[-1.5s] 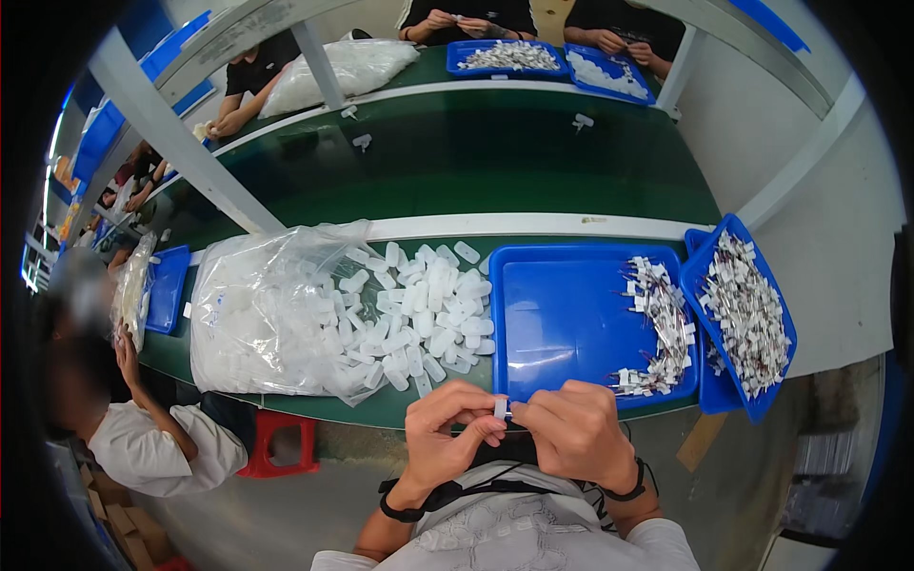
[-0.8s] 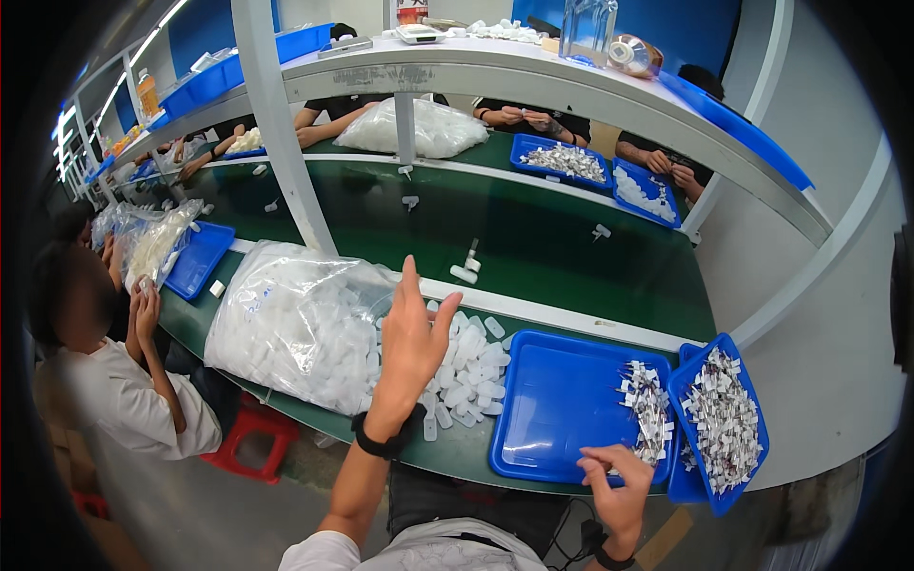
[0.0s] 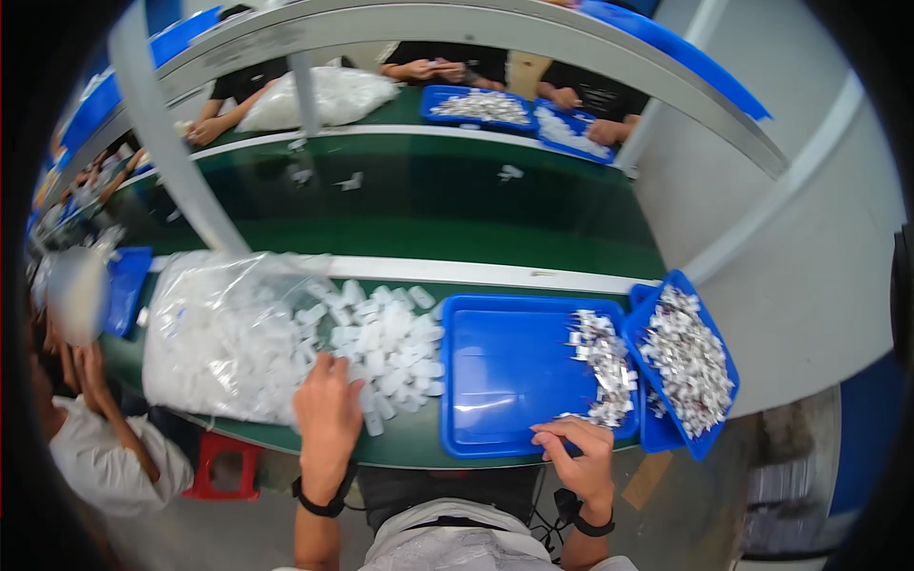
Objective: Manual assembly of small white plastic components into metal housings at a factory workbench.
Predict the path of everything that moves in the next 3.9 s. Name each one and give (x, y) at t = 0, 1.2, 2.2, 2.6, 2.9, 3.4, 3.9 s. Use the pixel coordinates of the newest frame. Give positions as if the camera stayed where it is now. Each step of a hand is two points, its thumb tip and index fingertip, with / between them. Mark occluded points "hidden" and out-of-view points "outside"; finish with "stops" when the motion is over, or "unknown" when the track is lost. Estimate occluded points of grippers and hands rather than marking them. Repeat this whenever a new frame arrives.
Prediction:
translucent white plastic cap: hidden (365, 398) (430, 436) (424, 409) (422, 407) (435, 413) (438, 410)
small metal connector with wires: hidden hidden (480, 438) (494, 430) (499, 432) (496, 432) (490, 434)
left hand: (354, 383)/(346, 367) (357, 393)/(345, 375) (444, 419)/(439, 423) (388, 398)/(426, 400) (401, 402)/(430, 390) (431, 427)/(411, 396) (416, 419)/(423, 409)
right hand: (540, 433)/(538, 429) (566, 330)/(568, 325) (462, 438)/(464, 421) (484, 436)/(487, 428) (490, 437)/(491, 428) (495, 437)/(493, 428) (479, 444)/(477, 432)

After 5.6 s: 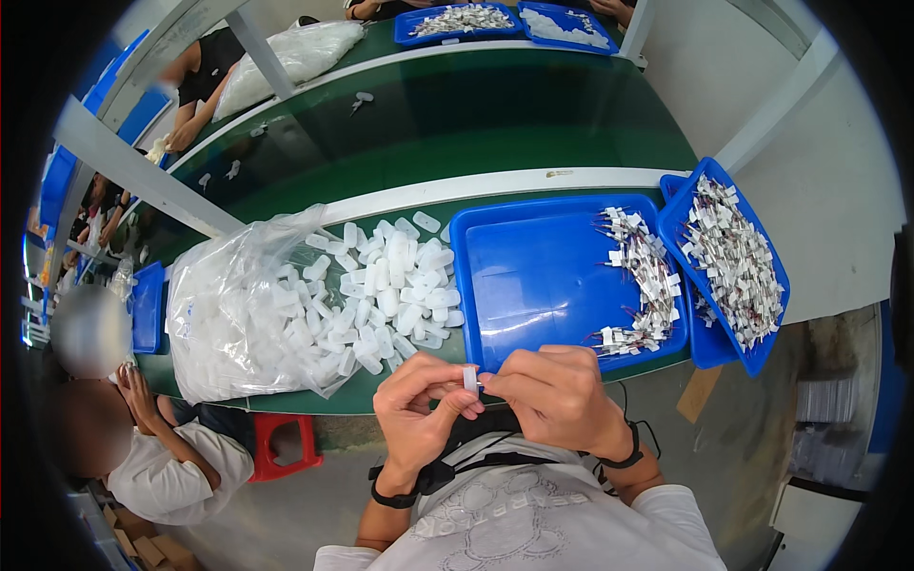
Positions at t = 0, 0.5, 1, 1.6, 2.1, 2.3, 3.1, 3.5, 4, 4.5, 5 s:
translucent white plastic cap: (470, 378) (457, 387) (307, 207) (220, 184) stops
small metal connector with wires: (481, 384) (465, 397) (291, 202) (212, 196) stops
translucent white plastic cap: hidden hidden hidden hidden (431, 351) (433, 374) (403, 372) (422, 362) (422, 372) (409, 355) (421, 382)
small metal connector with wires: hidden hidden hidden hidden hidden hidden (614, 262) (562, 357) (552, 358) (532, 352) (479, 395)
left hand: (471, 387)/(466, 368) (482, 390)/(479, 378) (328, 256)/(316, 248) (349, 324)/(342, 311) (420, 358)/(422, 325) (431, 385)/(424, 342) (427, 381)/(421, 339) (438, 369)/(427, 329) (438, 374)/(434, 332) (423, 359)/(427, 335) (430, 384)/(430, 348)
right hand: (503, 385)/(492, 383) (505, 392)/(496, 385) (557, 364)/(556, 345) (559, 370)/(557, 355) (643, 285)/(649, 276) (610, 268)/(611, 256) (625, 263)/(629, 258) (570, 348)/(570, 337) (561, 348)/(552, 341) (549, 349)/(533, 333) (490, 389)/(479, 373)

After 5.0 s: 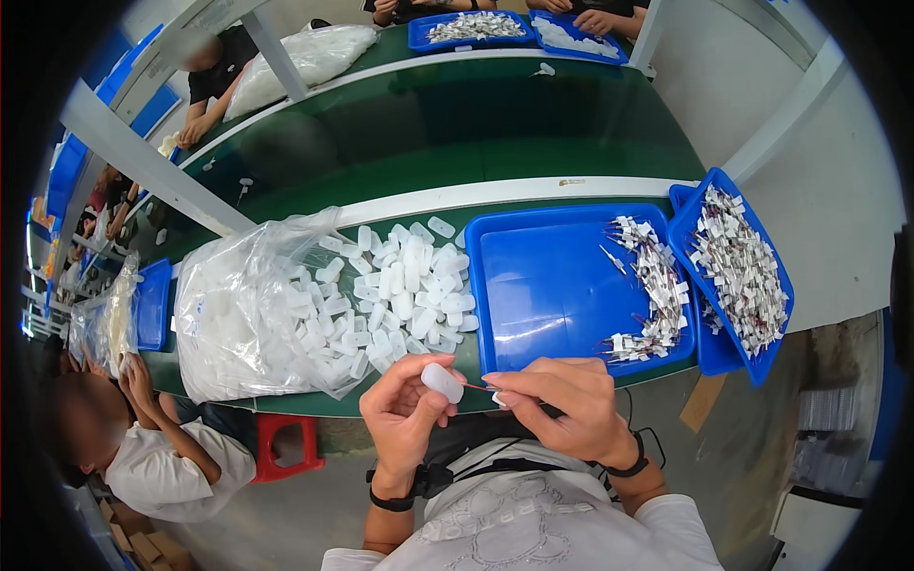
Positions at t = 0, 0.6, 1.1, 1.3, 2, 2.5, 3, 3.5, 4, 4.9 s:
translucent white plastic cap: (441, 383) (446, 382) (467, 390) (470, 391) (501, 388) (346, 201) (309, 178) stops
small metal connector with wires: (498, 395) (489, 397) (486, 393) (486, 394) (505, 396) (337, 194) (304, 175) stops
translucent white plastic cap: hidden hidden hidden hidden hidden hidden hidden (466, 364) (504, 348) (478, 372)
small metal connector with wires: hidden hidden hidden hidden hidden hidden hidden hidden (638, 224) (576, 380)
left hand: (445, 387)/(444, 352) (450, 390)/(447, 354) (473, 400)/(467, 366) (474, 397)/(464, 373) (495, 399)/(488, 379) (330, 252)/(317, 248) (335, 279)/(331, 264) (469, 377)/(464, 357) (509, 364)/(498, 341) (480, 349)/(503, 351)
right hand: (504, 392)/(494, 376) (495, 397)/(487, 378) (492, 399)/(497, 391) (494, 395)/(497, 393) (525, 396)/(516, 399) (584, 367)/(583, 344) (595, 378)/(592, 362) (623, 258)/(634, 249) (638, 252)/(642, 243) (578, 369)/(578, 361)

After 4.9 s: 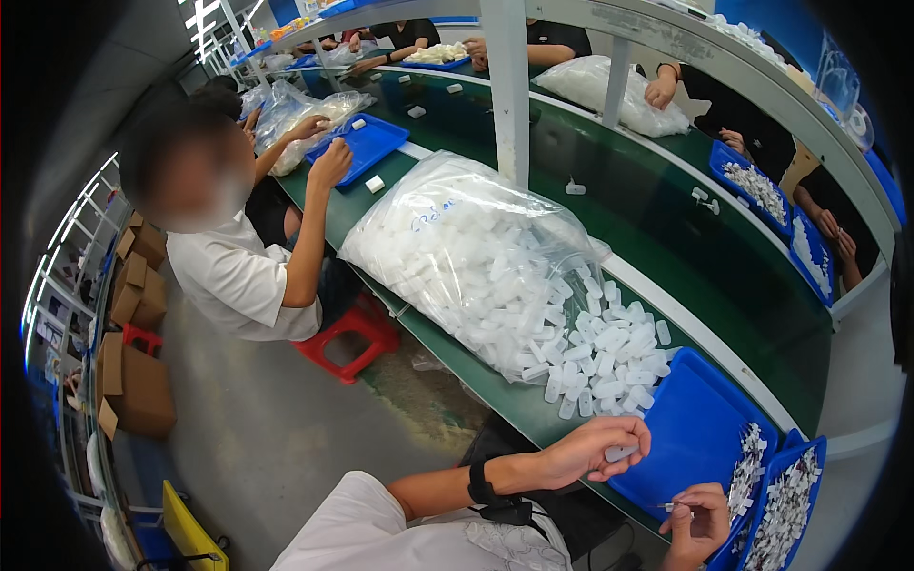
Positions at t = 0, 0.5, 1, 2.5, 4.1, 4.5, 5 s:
translucent white plastic cap: (618, 453) hidden hidden (518, 420) (514, 452) (520, 459) (540, 469)
small metal connector with wires: (671, 507) (656, 499) (584, 479) (577, 486) (529, 465) (534, 469) (548, 478)
left hand: (638, 439)/(645, 452) (646, 504)/(649, 494) (620, 476)/(629, 468) (598, 446)/(612, 409) (602, 491)/(610, 452) (602, 491)/(610, 459) (601, 491)/(614, 464)
right hand: (677, 501)/(684, 495) (664, 497)/(672, 495) (642, 487)/(646, 477) (646, 486)/(657, 469) (617, 487)/(629, 476) (621, 500)/(626, 480) (613, 498)/(616, 486)

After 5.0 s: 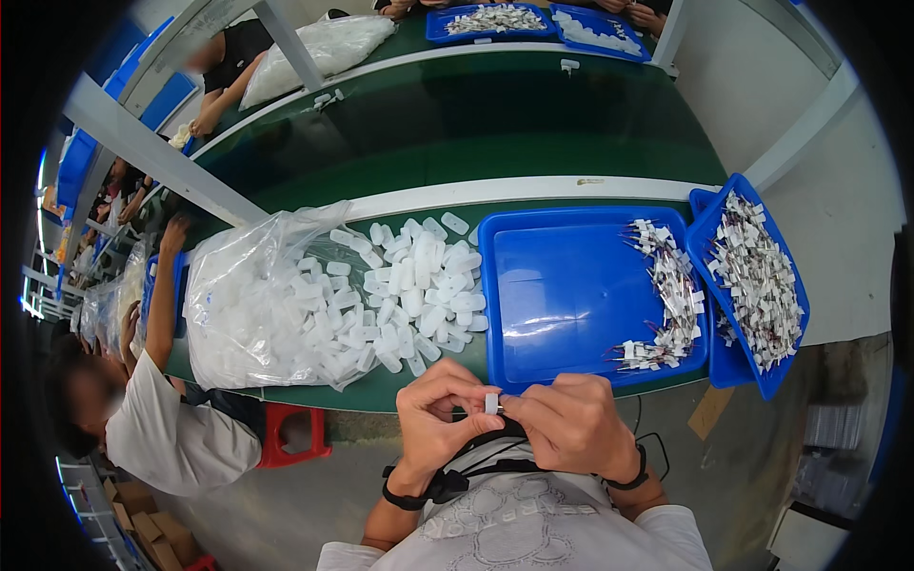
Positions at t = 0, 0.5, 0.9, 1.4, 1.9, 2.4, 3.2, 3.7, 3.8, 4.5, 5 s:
translucent white plastic cap: (491, 404) (362, 188) (305, 156) stops
small metal connector with wires: (501, 407) (360, 175) (300, 163) stops
translucent white plastic cap: hidden hidden hidden (458, 361) (473, 362) (487, 358) (479, 354) (489, 374) (478, 386) hidden hidden
small metal connector with wires: hidden hidden hidden hidden hidden hidden (706, 259) (613, 361) (602, 366) (534, 381) (522, 385)
left hand: (501, 420)/(490, 388) (360, 234)/(330, 224) (406, 286)/(391, 281) (453, 367)/(446, 348) (477, 370)/(468, 355) (490, 368)/(481, 351) (472, 366)/(486, 329) (476, 358)/(500, 351) (473, 368)/(493, 371) (502, 390)/(501, 383) (505, 389)/(499, 387)
right hand: (525, 414)/(510, 406) (573, 387)/(579, 359) (592, 380)/(590, 370) (680, 312)/(685, 308) (665, 265)/(663, 257) (652, 253)/(647, 245) (701, 257)/(702, 251) (611, 356)/(607, 345) (602, 364)/(600, 352) (534, 389)/(537, 375) (529, 388)/(527, 376)

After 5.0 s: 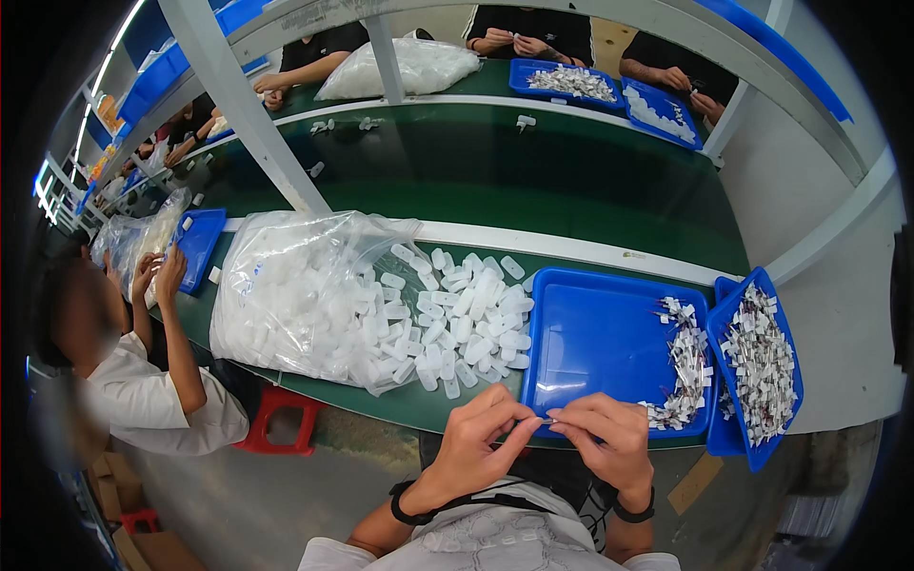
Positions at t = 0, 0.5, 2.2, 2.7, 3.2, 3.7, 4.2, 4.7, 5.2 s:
translucent white plastic cap: hidden (482, 386) (501, 407) (509, 420) (514, 414) (520, 429) (471, 233) hidden hidden
small metal connector with wires: (550, 421) (571, 414) (529, 419) (525, 426) (528, 422) (531, 435) hidden hidden hidden
left hand: (535, 423)/(530, 420) (489, 395)/(498, 351) (509, 422)/(507, 392) (519, 429)/(509, 396) (513, 423)/(516, 395) (522, 436)/(521, 412) (445, 281)/(433, 256) (407, 338)/(404, 319) (416, 334)/(411, 317)
right hand: (555, 426)/(557, 413) (575, 413)/(580, 404) (542, 425)/(543, 415) (537, 433)/(540, 425) (538, 430)/(542, 424) (542, 437)/(546, 437) (601, 419)/(612, 388) (667, 398)/(669, 389) (673, 375)/(681, 368)

